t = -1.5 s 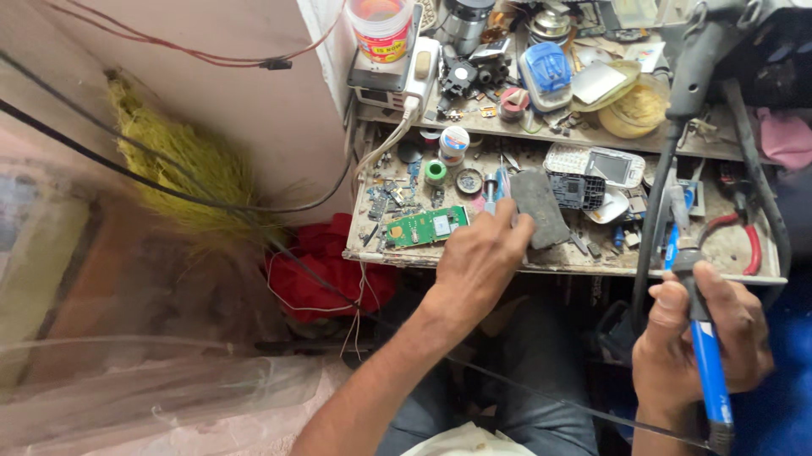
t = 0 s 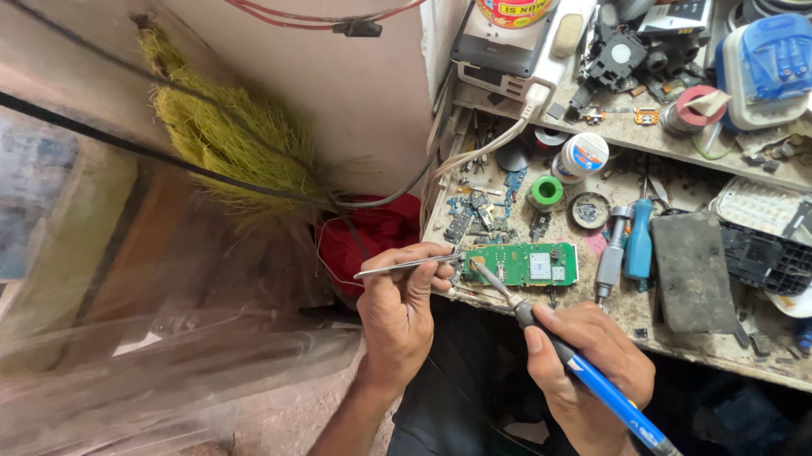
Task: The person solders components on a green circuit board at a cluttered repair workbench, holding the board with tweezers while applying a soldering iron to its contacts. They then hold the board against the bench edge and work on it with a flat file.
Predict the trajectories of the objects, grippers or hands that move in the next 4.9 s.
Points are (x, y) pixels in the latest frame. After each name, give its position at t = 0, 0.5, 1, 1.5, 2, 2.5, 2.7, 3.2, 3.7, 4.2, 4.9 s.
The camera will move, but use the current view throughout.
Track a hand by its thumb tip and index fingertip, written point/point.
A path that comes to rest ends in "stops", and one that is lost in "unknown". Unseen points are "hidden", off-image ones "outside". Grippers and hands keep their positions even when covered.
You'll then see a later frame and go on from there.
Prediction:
blue soldering iron: (574, 362) (568, 345) (565, 340) (568, 340) (573, 340) (569, 339) (568, 338) (572, 339) (566, 339) (567, 343) (560, 341)
metal tweezers: (409, 265) (413, 263) (414, 264) (418, 266) (411, 266) (411, 269) (411, 268) (405, 269) (405, 273) (399, 278) (400, 280)
right hand: (530, 329)/(545, 307) (531, 315)/(544, 295) (529, 309)/(542, 291) (530, 308)/(542, 290) (533, 307)/(546, 290) (532, 306)/(545, 291) (532, 305)/(545, 290) (535, 304)/(545, 288) (529, 302)/(542, 287) (531, 305)/(541, 292) (525, 303)/(536, 292)

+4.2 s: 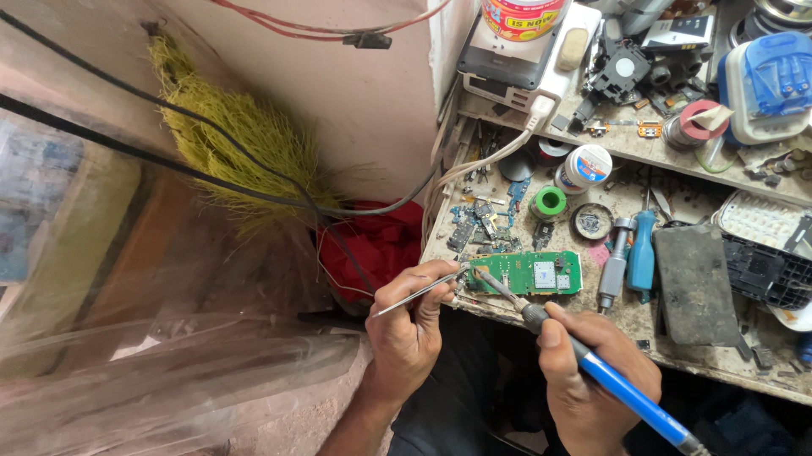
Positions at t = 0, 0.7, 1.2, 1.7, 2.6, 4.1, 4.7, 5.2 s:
blue soldering iron: (587, 360) (581, 358) (595, 364) (588, 363) (596, 370) (596, 375) (600, 378) (590, 377)
metal tweezers: (420, 293) (420, 294) (418, 297) (424, 298) (429, 299) (433, 304) stops
green circuit board: (523, 274) (524, 274) (528, 276) (529, 279) (533, 280) (538, 285) stops
left hand: (444, 284)/(424, 275) (445, 288)/(425, 276) (444, 290)/(424, 279) (451, 290)/(430, 281) (455, 292)/(434, 282) (459, 296)/(439, 286) stops
right hand: (551, 319)/(560, 306) (544, 317)/(554, 306) (557, 323)/(564, 312) (549, 321)/(559, 310) (555, 328)/(565, 317) (558, 332)/(565, 320) (562, 334)/(571, 322) (551, 334)/(563, 323)

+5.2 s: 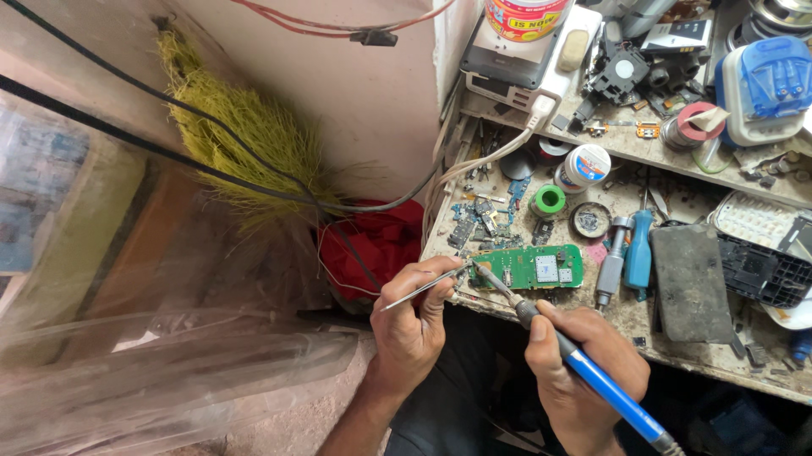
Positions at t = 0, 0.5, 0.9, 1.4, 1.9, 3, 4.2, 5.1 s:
blue soldering iron: (574, 356) (614, 361) (609, 335) (602, 335) (598, 343) (592, 343) (606, 340) (600, 334)
right hand: (537, 316)/(548, 305) (571, 319)/(582, 304) (566, 295)/(572, 294) (557, 295)/(561, 294) (551, 302)/(560, 301) (547, 299)/(562, 301) (560, 297)/(568, 296) (557, 295)/(564, 294)

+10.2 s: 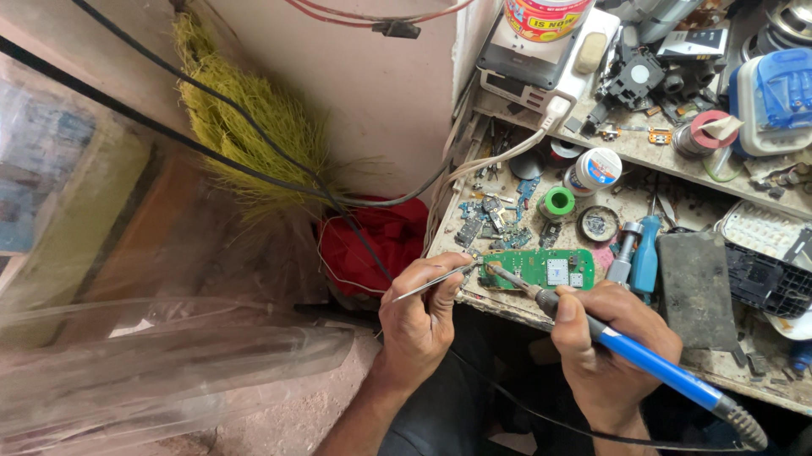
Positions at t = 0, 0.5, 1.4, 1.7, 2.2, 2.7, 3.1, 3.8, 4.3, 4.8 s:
blue soldering iron: (605, 337) (624, 344) (641, 341) (639, 338) (642, 341) (665, 360) outside outside outside outside
metal tweezers: (434, 281) (438, 281) (454, 276) (452, 276) (455, 276) (448, 280) (436, 287) stops
green circuit board: (537, 270) (543, 271) (563, 267) (561, 265) (564, 267) (562, 271) (555, 278) stops
left hand: (460, 275)/(444, 263) (462, 277)/(446, 266) (477, 272)/(460, 260) (474, 273)/(458, 260) (477, 272)/(460, 260) (474, 273)/(457, 263) (462, 282)/(442, 271) stops
right hand: (565, 295)/(571, 299) (582, 299)/(586, 309) (601, 296)/(610, 301) (600, 295)/(609, 299) (600, 294)/(606, 300) (634, 318)/(635, 316) (785, 425)/(766, 427) (788, 425)/(770, 427) (781, 419)/(764, 424) (775, 414)/(763, 421)

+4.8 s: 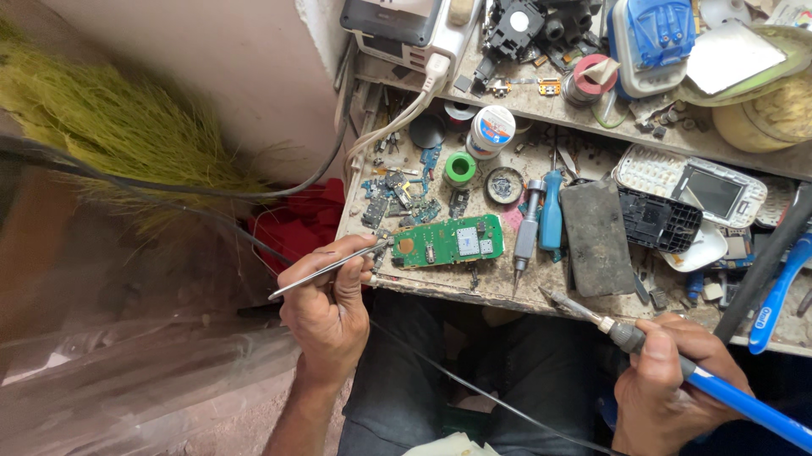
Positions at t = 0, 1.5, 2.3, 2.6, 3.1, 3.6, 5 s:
blue soldering iron: (690, 374) (493, 306) (491, 303) (490, 303) (492, 302) (534, 327) (683, 402)
metal tweezers: (327, 269) (329, 255) (330, 255) (330, 255) (331, 253) (330, 256) (312, 278)
green circuit board: (448, 242) (437, 227) (437, 226) (437, 226) (436, 225) (438, 231) (445, 255)
left hand: (358, 259)/(330, 251) (359, 247)/(333, 236) (360, 246)/(333, 235) (359, 245)/(333, 234) (360, 244)/(334, 235) (357, 249)/(333, 238) (347, 274)/(323, 262)
right hand: (656, 335)/(650, 343) (454, 274)/(464, 264) (449, 270)/(459, 257) (449, 270)/(459, 257) (448, 269)/(460, 259) (502, 297)/(510, 279) (699, 404)/(684, 382)

